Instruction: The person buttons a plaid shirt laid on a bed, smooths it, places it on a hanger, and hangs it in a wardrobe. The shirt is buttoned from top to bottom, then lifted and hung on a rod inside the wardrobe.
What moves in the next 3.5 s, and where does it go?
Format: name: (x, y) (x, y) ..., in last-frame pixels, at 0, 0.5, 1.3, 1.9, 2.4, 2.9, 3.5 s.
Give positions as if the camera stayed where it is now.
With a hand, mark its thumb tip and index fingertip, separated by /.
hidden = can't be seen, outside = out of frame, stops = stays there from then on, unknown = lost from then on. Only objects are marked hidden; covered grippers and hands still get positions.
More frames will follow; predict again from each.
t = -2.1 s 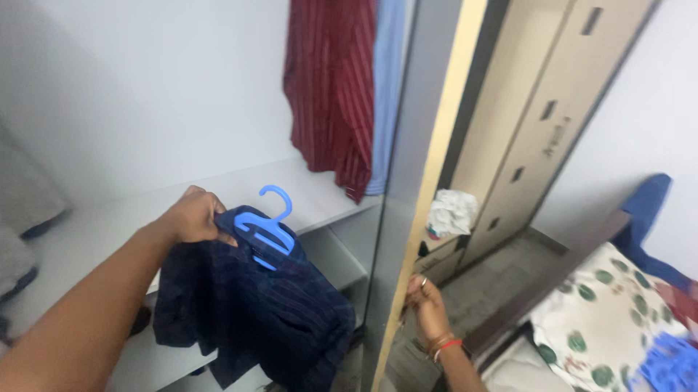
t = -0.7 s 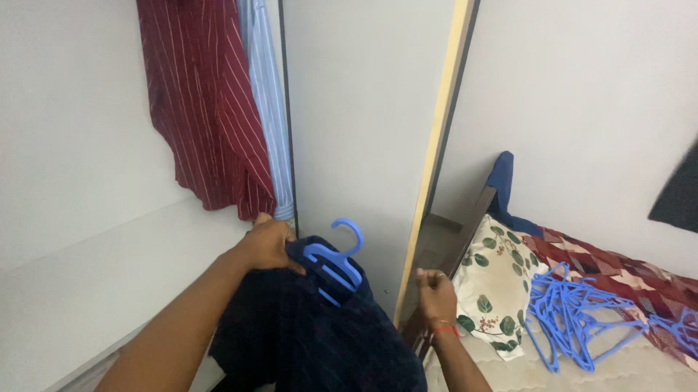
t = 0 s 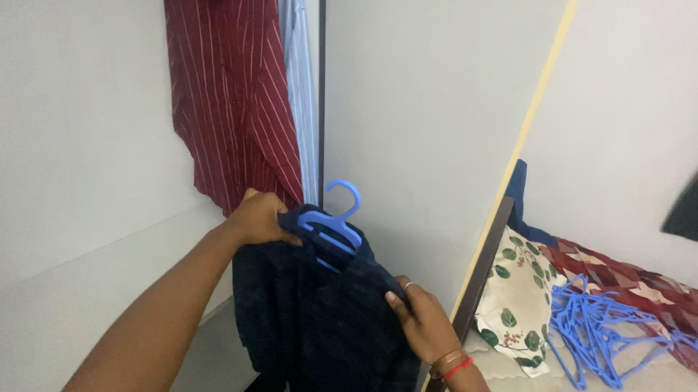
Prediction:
navy plaid shirt on blue hanger: (322, 316) (276, 264) (203, 193) (149, 170) (131, 147) (116, 104) (107, 80)
left hand: (297, 246)/(282, 232) (239, 191)/(222, 183) (91, 101)/(78, 96) outside outside outside outside
right hand: (388, 293)/(393, 283) (336, 225)/(338, 224) (249, 117)/(251, 118) (188, 79)/(186, 72) (170, 44)/(170, 43) outside outside

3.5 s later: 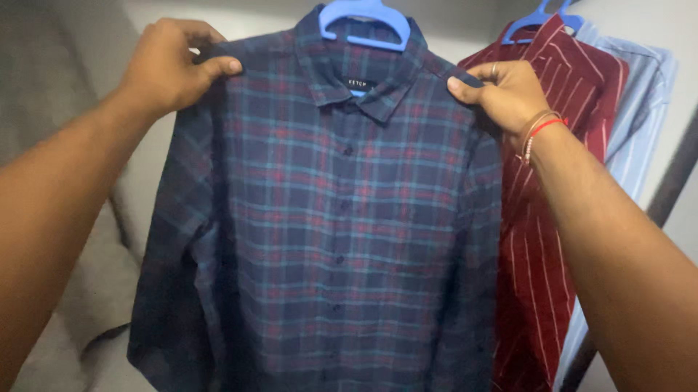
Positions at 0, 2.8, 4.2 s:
navy plaid shirt on blue hanger: (338, 223) (562, 236) (564, 184)
left hand: (238, 69)/(226, 55) (441, 80)/(423, 74) (470, 55)/(465, 13)
right hand: (451, 84)/(454, 83) outside outside

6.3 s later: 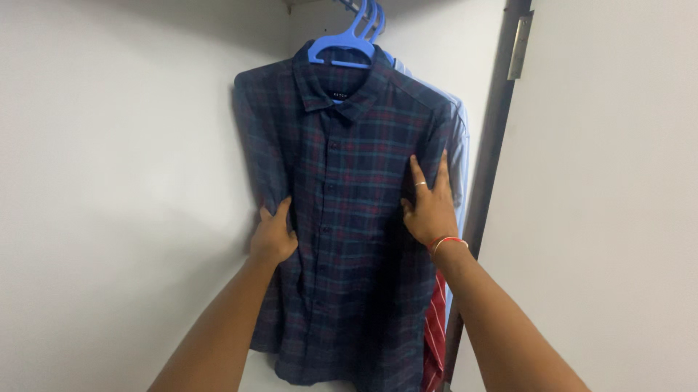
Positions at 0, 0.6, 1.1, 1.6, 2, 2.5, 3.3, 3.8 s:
navy plaid shirt on blue hanger: (344, 223) (356, 225) (360, 215) (329, 211) (308, 206) (279, 202) (248, 237) (248, 237)
left hand: (292, 235)/(287, 196) (314, 295)/(303, 261) (307, 310)/(299, 286) (283, 317)/(274, 291) (263, 322)/(259, 297) (256, 323)/(242, 301) (267, 366)/(253, 348) outside
right hand: (404, 204)/(411, 157) (405, 260)/(410, 209) (413, 269)/(436, 216) (368, 299)/(404, 246) (351, 326)/(377, 275) (332, 344)/(347, 308) (316, 383)/(311, 379) outside

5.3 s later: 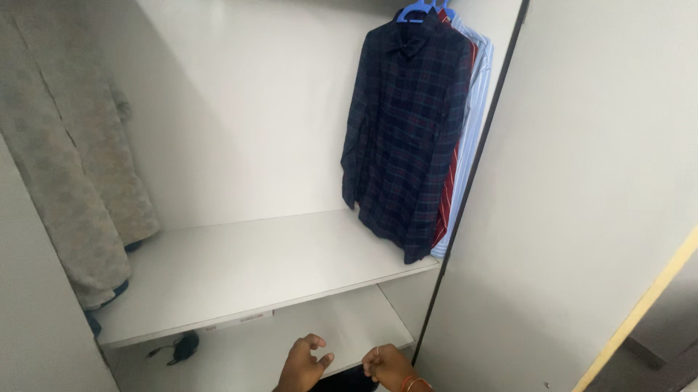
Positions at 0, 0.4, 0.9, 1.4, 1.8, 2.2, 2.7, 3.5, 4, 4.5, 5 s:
wooden wardrobe door with dark squares: (573, 218) (573, 218) (573, 218) (573, 218) (573, 218) (532, 216) (513, 209) (468, 203) (449, 201) (451, 184) (454, 174)
left hand: (332, 353)/(322, 343) (356, 365)/(347, 355) (413, 384)/(403, 368) outside/(435, 384) outside outside (443, 374)/(428, 372) (389, 326)/(378, 324) (382, 305)/(375, 304) (364, 279)/(359, 276) (349, 280)/(343, 267)
right hand: (368, 367)/(364, 366) outside/(399, 387) outside unknown

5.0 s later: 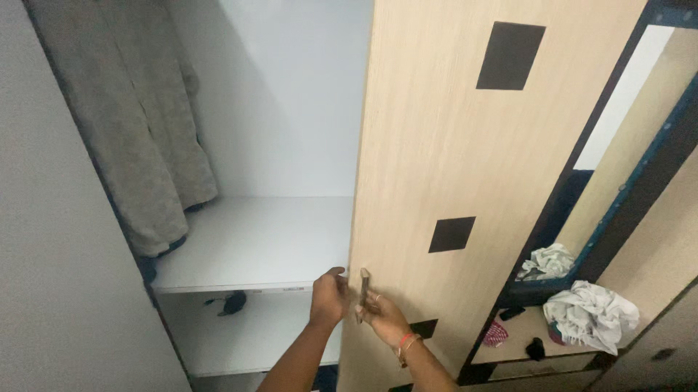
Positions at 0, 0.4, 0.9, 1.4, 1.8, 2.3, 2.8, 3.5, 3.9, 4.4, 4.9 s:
wooden wardrobe door with dark squares: (464, 185) (461, 187) (461, 190) (415, 162) stops
plain wooden wardrobe door: (60, 229) (60, 229) (60, 229) (60, 229) (60, 229) (60, 229) (60, 229) outside outside (155, 217) (217, 197)
left hand: (344, 286)/(343, 270) (339, 282)/(344, 271) (342, 297)/(340, 274) (292, 356)/(283, 336) (238, 390)/(226, 375) outside outside outside outside outside (259, 336)/(265, 343)
right hand: (357, 308)/(363, 291) (353, 306)/(359, 286) (348, 313)/(361, 289) (333, 363)/(329, 360) outside outside outside outside outside outside (290, 353)/(281, 356)

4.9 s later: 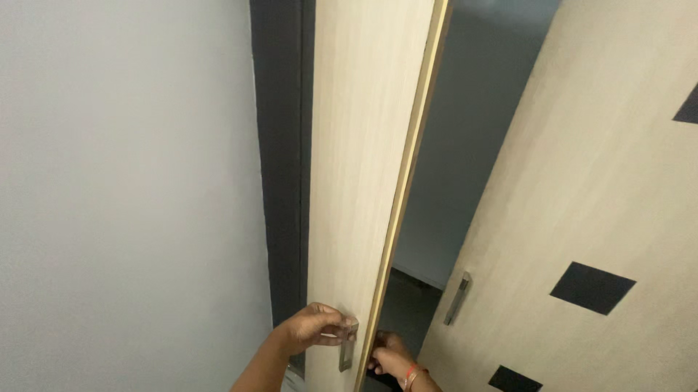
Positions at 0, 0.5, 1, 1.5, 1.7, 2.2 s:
plain wooden wardrobe door: (358, 185) (373, 171) (381, 162) stops
left hand: (348, 318)/(351, 327) (382, 292)/(380, 298) (399, 270)/(394, 276) (408, 261)/(405, 266) (410, 261)/(408, 263) (414, 260)/(412, 262)
right hand: (368, 347)/(360, 345) (393, 333)/(391, 328) (409, 315)/(410, 308) (407, 305)/(408, 298) (408, 309)/(409, 301) (417, 321)/(418, 315)

